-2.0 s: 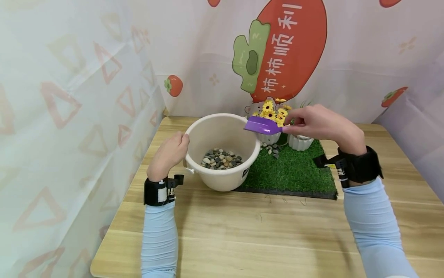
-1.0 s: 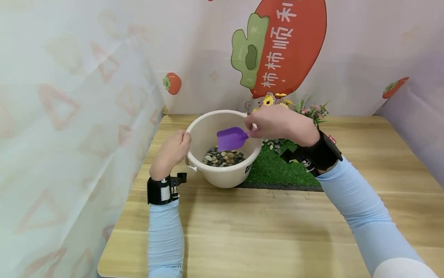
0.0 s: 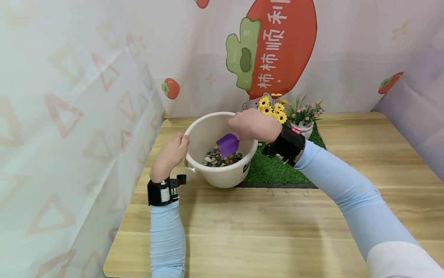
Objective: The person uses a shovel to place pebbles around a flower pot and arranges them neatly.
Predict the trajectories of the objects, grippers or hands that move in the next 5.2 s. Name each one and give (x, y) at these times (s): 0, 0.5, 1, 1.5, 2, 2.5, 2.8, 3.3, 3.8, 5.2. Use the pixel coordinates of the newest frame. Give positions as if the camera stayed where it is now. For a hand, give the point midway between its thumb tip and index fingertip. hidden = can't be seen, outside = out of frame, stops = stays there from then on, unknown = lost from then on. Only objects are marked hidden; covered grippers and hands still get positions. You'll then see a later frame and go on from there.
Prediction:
purple plastic shovel: (229, 144) (228, 148) (228, 147) (225, 149) (222, 156) (221, 156) (220, 157) (221, 160) (222, 162) (224, 130)
right hand: (236, 134) (232, 137) (230, 135) (230, 140) (223, 147) (225, 145) (226, 144) (227, 152) (228, 155) (239, 130)

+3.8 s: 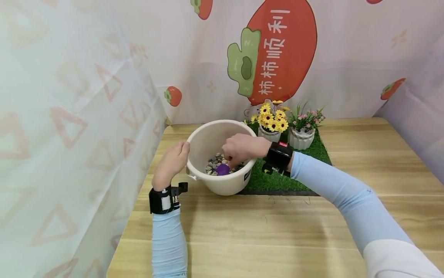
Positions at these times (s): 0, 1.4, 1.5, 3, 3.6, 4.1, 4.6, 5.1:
purple plastic shovel: (223, 169) (225, 139) (229, 137) (292, 142) (293, 140) (297, 139) (287, 127) (263, 121)
scoopful of pebbles: hidden (212, 138) (217, 136) (281, 140) (281, 143) hidden hidden hidden
right hand: (230, 163) (240, 138) (246, 136) (305, 145) (304, 142) (308, 139) (302, 126) (279, 120)

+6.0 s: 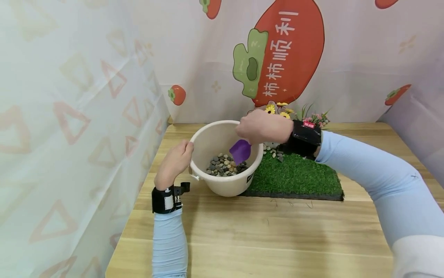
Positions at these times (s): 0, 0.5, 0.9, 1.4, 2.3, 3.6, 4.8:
purple plastic shovel: (241, 151) (243, 162) (242, 167) (234, 169) (226, 170) (221, 161) (242, 135)
scoopful of pebbles: hidden hidden hidden hidden hidden (210, 162) (230, 131)
right hand: (247, 140) (234, 151) (240, 156) (238, 165) (227, 168) (226, 159) (256, 137)

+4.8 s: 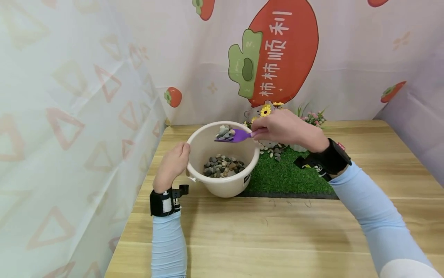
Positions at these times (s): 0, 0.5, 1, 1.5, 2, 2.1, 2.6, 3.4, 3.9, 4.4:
purple plastic shovel: (237, 136) (256, 131) (278, 131) (294, 140) (301, 150) (301, 150) (303, 156) (315, 156) (322, 151) (320, 144)
scoopful of pebbles: (225, 133) (243, 128) (266, 125) (282, 135) (291, 144) (292, 145) (293, 151) stops
right hand: (251, 138) (273, 135) (293, 135) (307, 146) (314, 155) (314, 157) (314, 162) (330, 163) (339, 157) (337, 149)

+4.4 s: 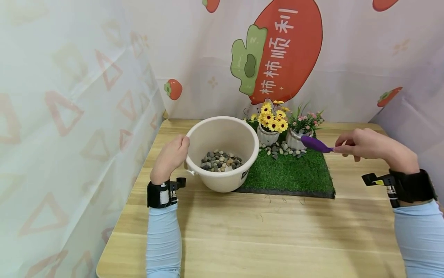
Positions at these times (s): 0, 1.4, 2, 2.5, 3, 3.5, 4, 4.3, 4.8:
purple plastic shovel: (317, 144) (277, 127) (240, 139) (231, 148) (231, 157) (228, 155) (222, 161) (220, 159) (215, 158)
right hand: (333, 150) (296, 133) (255, 136) (239, 141) (233, 148) (232, 150) (228, 156) (224, 156) (224, 156)

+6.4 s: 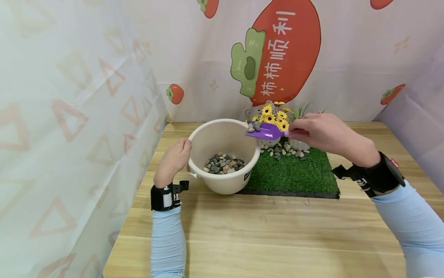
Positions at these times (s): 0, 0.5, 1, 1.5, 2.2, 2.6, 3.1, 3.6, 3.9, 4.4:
purple plastic shovel: (268, 132) (303, 143) (318, 151) (327, 154) (333, 150) (338, 150) (336, 149) (340, 147) (346, 146) (348, 147)
scoopful of pebbles: (254, 127) (289, 136) (306, 145) (314, 150) stops
right hand: (288, 138) (322, 151) (333, 159) (341, 160) (348, 154) (352, 156) (349, 159) (352, 159) (356, 158) (355, 162)

